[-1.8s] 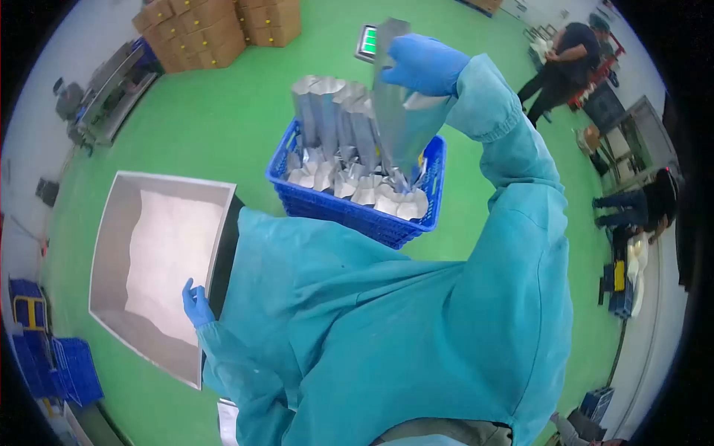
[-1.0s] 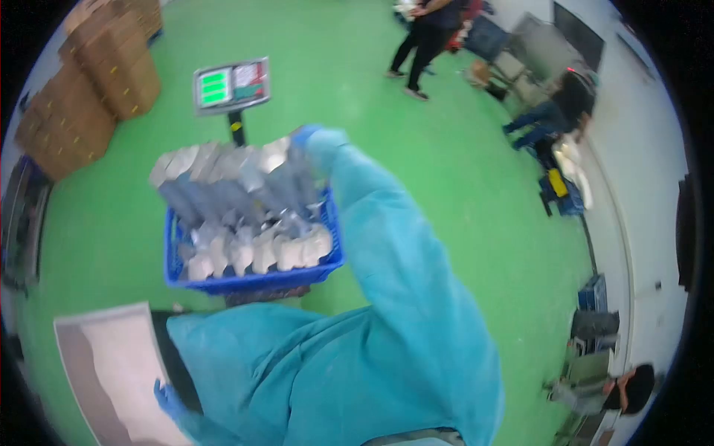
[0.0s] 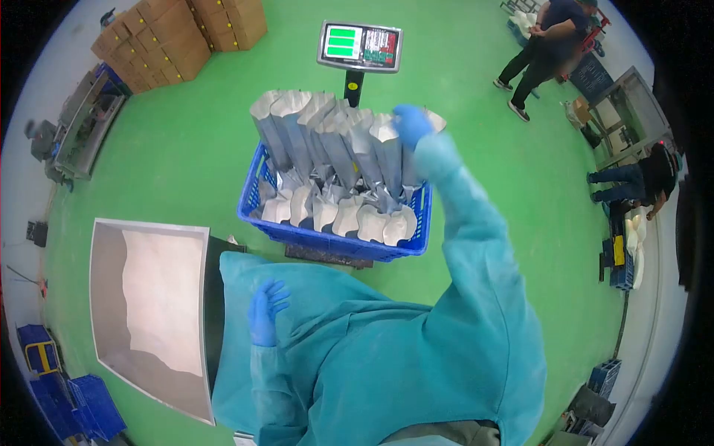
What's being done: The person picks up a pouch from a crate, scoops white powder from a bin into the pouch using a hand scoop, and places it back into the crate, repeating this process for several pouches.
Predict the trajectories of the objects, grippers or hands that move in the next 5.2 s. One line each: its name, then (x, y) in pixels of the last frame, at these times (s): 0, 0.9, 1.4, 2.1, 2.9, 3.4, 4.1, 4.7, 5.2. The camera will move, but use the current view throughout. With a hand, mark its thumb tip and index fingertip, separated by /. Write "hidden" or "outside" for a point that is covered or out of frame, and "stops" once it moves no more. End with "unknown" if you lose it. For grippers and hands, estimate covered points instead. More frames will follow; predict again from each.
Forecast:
silver foil pouch: (414, 164) (410, 146) (413, 145) stops
left hand: (260, 292)/(271, 281) (245, 295)/(251, 287) (241, 308)/(244, 299) (220, 367)/(220, 356) (208, 411)/(207, 402) (204, 381)/(205, 372) (213, 413)/(210, 411) outside outside
right hand: (392, 119)/(393, 113) (406, 121)/(413, 118) (413, 118)/(417, 118) (215, 181)/(216, 184) (192, 308)/(196, 303) (408, 118)/(412, 122) (297, 120)/(301, 123) (199, 326)/(203, 312) (196, 333)/(198, 317)

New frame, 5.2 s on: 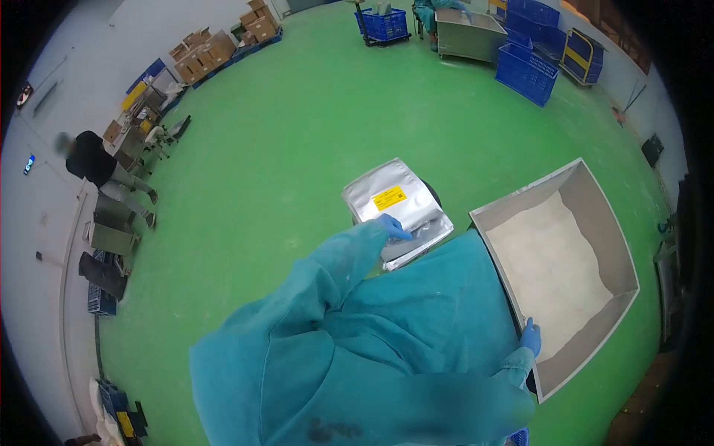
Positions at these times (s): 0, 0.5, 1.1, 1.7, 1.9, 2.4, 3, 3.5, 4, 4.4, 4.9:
silver foil pouch with yellow label: (395, 204) (514, 244) (564, 371) (549, 199) (549, 190) (520, 171) (517, 164) (522, 165) (523, 167) (537, 181) (547, 244)
metal hand scoop: (515, 307) (515, 307) (515, 307) (515, 307) (510, 300) (586, 266) (539, 263) (600, 295) (554, 304) (523, 299) (516, 310)
left hand: (406, 238)/(399, 237) (485, 267)/(482, 261) (527, 359)/(528, 354) (532, 191)/(532, 179) (531, 185)/(532, 175) (504, 187)/(501, 181) (500, 188)/(498, 180) (503, 187)/(501, 177) (503, 189)/(501, 180) (520, 195)/(519, 188) (533, 249)/(534, 246)
right hand: (532, 319)/(534, 328) (510, 308)/(509, 304) (528, 375)/(525, 371) (559, 330)/(561, 336) (527, 307)/(530, 315) (589, 273)/(589, 278) (540, 272)/(539, 271) (599, 303)/(597, 307) (551, 310)/(551, 311) (529, 305)/(531, 305) (516, 315)/(514, 318)

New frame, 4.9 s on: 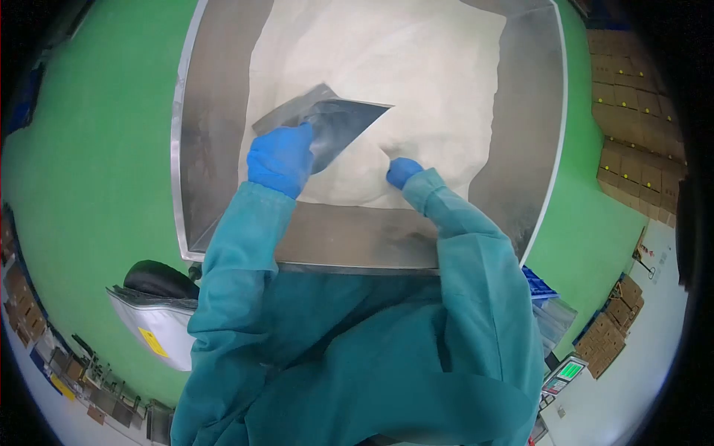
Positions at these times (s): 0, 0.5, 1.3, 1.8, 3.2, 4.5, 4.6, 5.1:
silver foil pouch with yellow label: (321, 123) (328, 130) (316, 114) (318, 118) (311, 110) (318, 128) (319, 131) (376, 315)
metal hand scoop: (385, 154) (398, 167) (394, 120) (351, 179) (339, 173) (409, 173) stops
left hand: (306, 147)/(304, 135) (322, 148)/(323, 130) (297, 127)/(291, 105) (297, 131)/(294, 103) (282, 125)/(281, 102) (284, 137)/(285, 133) (270, 152)/(271, 147) (339, 314)/(342, 307)
right hand: (391, 172)/(392, 173) (438, 167)/(438, 165) (410, 118)/(417, 116) (367, 175)/(366, 169) (351, 174)/(351, 169) (344, 104)/(352, 101) (363, 127)/(368, 119) (408, 372)/(417, 364)

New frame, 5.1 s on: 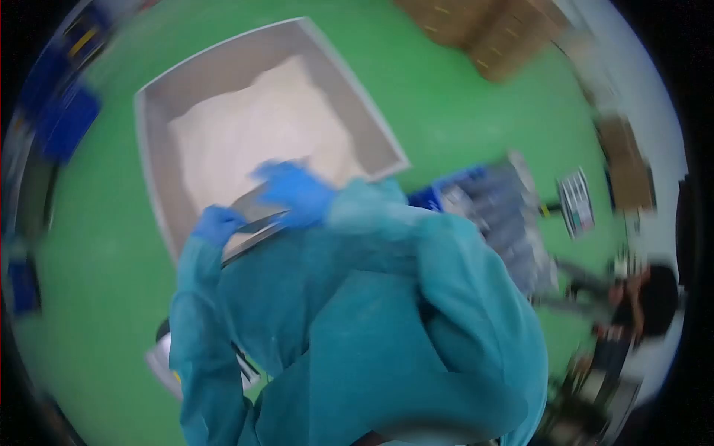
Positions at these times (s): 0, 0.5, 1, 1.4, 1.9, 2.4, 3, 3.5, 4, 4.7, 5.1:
silver foil pouch with yellow label: (255, 212) (417, 166) (498, 188) (468, 195) (473, 189) stops
silver foil pouch with yellow label: (165, 366) (165, 366) (165, 366) (165, 366) (165, 366) (165, 366) (196, 374) (242, 316) (301, 199) (195, 206) (199, 206)
left hand: (240, 223)/(242, 223) (235, 221)/(233, 210) (291, 227)/(276, 229) (294, 226)/(282, 228) (334, 222)/(321, 207) (232, 365)/(217, 369) (209, 368)/(213, 366) (240, 320)/(231, 325) (286, 255)/(284, 255) (186, 224)/(178, 216) (187, 221)/(180, 211)
right hand: (276, 217)/(264, 201) (442, 164)/(453, 161) (506, 160)/(507, 155) (483, 173)/(481, 179) (385, 250)/(384, 224) (314, 233)/(316, 212) (306, 232)/(308, 206) (280, 299)/(286, 291) (281, 241)/(275, 232) (298, 172)/(299, 165) (302, 180)/(306, 176)

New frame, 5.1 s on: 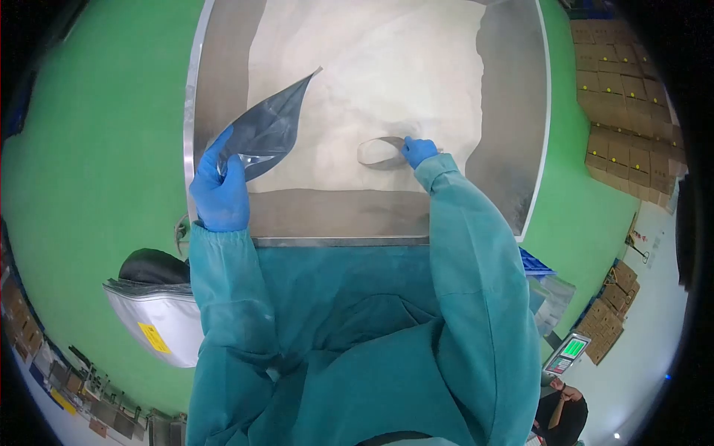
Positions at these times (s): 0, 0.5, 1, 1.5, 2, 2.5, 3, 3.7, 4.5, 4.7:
silver foil pouch with yellow label: (266, 128) (274, 168) (437, 335) (426, 337) (410, 352) (400, 328) (250, 78) (244, 97) (267, 102) (264, 100)
metal hand scoop: (384, 153) (392, 146) (486, 165) (564, 335) (571, 356) (526, 264) (380, 58) (335, 135) (355, 69) (392, 121)
left hand: (236, 159)/(229, 131) (233, 157)/(228, 131) (257, 208)/(250, 170) (288, 226)/(292, 194) (273, 245)/(278, 211) (238, 178)/(232, 138) (229, 106)/(218, 81) (263, 105)/(253, 92) (276, 97)/(270, 90) (280, 99)/(276, 87)
right hand: (402, 147)/(408, 145) (413, 143)/(418, 143) (508, 194)/(502, 186) (570, 355)/(570, 352) (573, 365)/(574, 362) (530, 274)/(531, 258) (403, 58)/(406, 59) (351, 129)/(349, 119) (386, 76)/(383, 70) (411, 120)/(413, 119)

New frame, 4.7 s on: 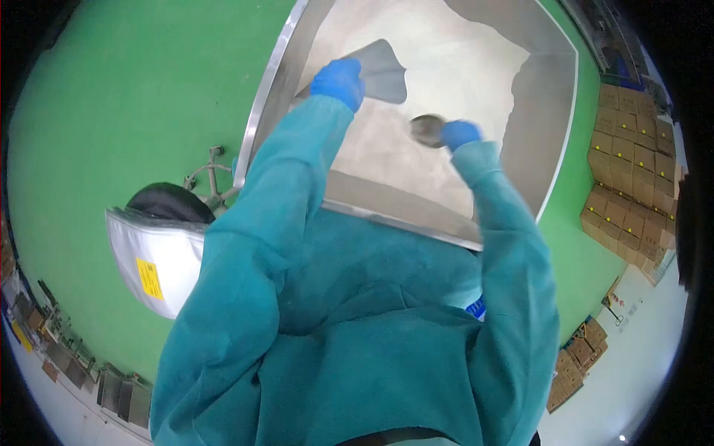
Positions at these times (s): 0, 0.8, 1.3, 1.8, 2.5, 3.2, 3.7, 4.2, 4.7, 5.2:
silver foil pouch with yellow label: (375, 74) (389, 72) (385, 81) (391, 86) (385, 81) (377, 69) (377, 72) (379, 71) (392, 93) (416, 233)
metal hand scoop: (430, 130) (432, 115) (455, 103) (442, 92) (424, 76) (369, 128) (424, 74) (445, 147) (414, 162) (414, 162)
left hand: (357, 80)/(354, 69) (373, 84)/(371, 72) (364, 83)/(361, 70) (368, 88)/(367, 69) (368, 82)/(366, 65) (355, 73)/(347, 55) (356, 73)/(352, 56) (354, 75)/(353, 65) (341, 105)/(337, 106) (401, 226)/(405, 225)
right hand: (448, 134)/(448, 134) (478, 122)/(480, 115) (478, 127)/(478, 125) (362, 155)/(362, 152) (467, 82)/(474, 79) (386, 128)/(393, 133) (468, 74)/(481, 80) (467, 152)/(476, 157) (430, 114)/(432, 111) (430, 250)/(432, 230)

